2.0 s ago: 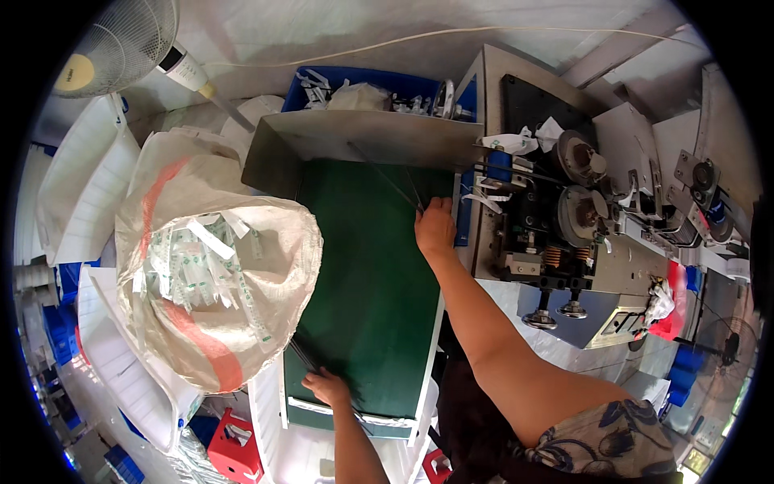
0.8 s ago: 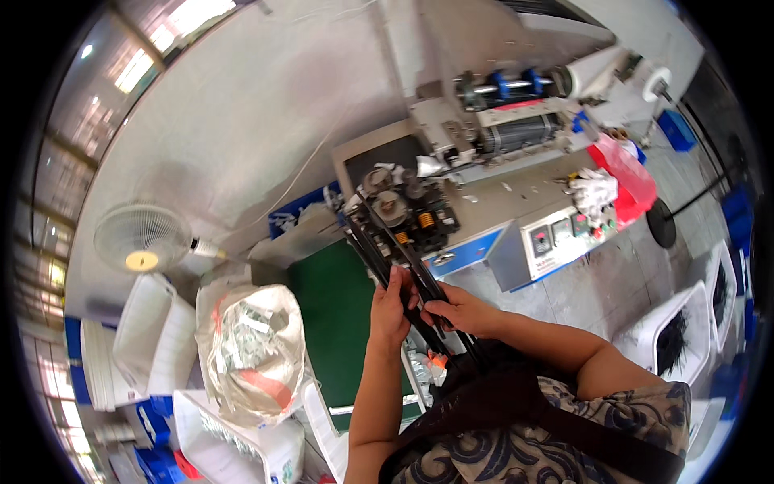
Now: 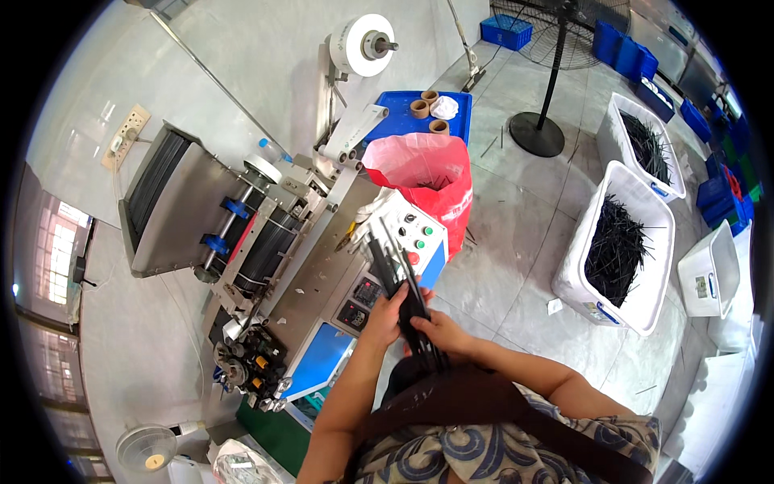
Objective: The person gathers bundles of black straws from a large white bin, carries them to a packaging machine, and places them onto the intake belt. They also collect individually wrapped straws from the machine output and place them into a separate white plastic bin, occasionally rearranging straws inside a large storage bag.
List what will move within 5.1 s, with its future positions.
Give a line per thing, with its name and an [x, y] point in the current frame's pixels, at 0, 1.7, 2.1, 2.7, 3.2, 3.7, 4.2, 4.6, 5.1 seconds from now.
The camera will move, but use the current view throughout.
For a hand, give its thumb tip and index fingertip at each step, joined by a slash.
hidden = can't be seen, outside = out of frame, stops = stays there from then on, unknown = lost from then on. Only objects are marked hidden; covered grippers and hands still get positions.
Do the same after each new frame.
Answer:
bundle of black straws: [408, 302] [404, 128] [393, 122] [387, 100] [380, 93] [379, 97] [381, 89] [392, 111] [405, 135]
left hand: [405, 286]/[418, 280] [417, 130]/[422, 130] [414, 130]/[421, 129] [397, 110]/[405, 114] [395, 106]/[400, 113] [389, 111]/[390, 120] [406, 113]/[408, 114] [422, 121]/[433, 121] [439, 155]/[445, 165]
right hand: [413, 321]/[410, 328] [376, 106]/[365, 109] [371, 103]/[366, 113] [369, 82]/[363, 87] [368, 75]/[361, 84] [369, 86]/[363, 90] [364, 68]/[356, 75] [388, 97]/[375, 108] [398, 134]/[398, 146]

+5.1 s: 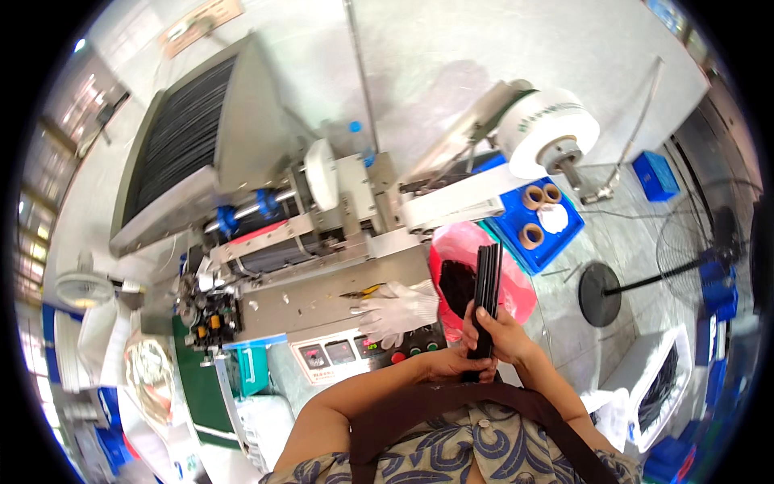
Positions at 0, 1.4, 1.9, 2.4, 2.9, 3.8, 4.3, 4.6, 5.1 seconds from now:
left hand: [491, 360]/[486, 370] [283, 418]/[285, 412] [236, 386]/[236, 382] [198, 354]/[200, 354] [188, 373]/[188, 374] [181, 281]/[181, 281] [210, 266]/[210, 271] [182, 266]/[182, 263] [182, 319]/[180, 315]
right hand: [479, 310]/[467, 316] [179, 169]/[189, 147] [182, 190]/[170, 164] [350, 329]/[377, 325] [394, 358]/[421, 353] [268, 297]/[276, 290] [268, 302]/[268, 303] [259, 297]/[258, 299] [252, 289]/[251, 294]

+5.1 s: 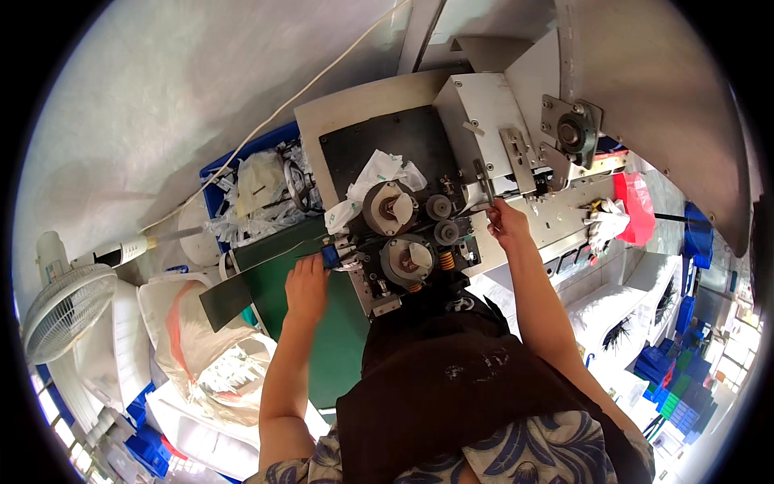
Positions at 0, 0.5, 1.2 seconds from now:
left hand: [328, 273]/[321, 266] [305, 288]/[303, 285] [300, 300]/[302, 295]

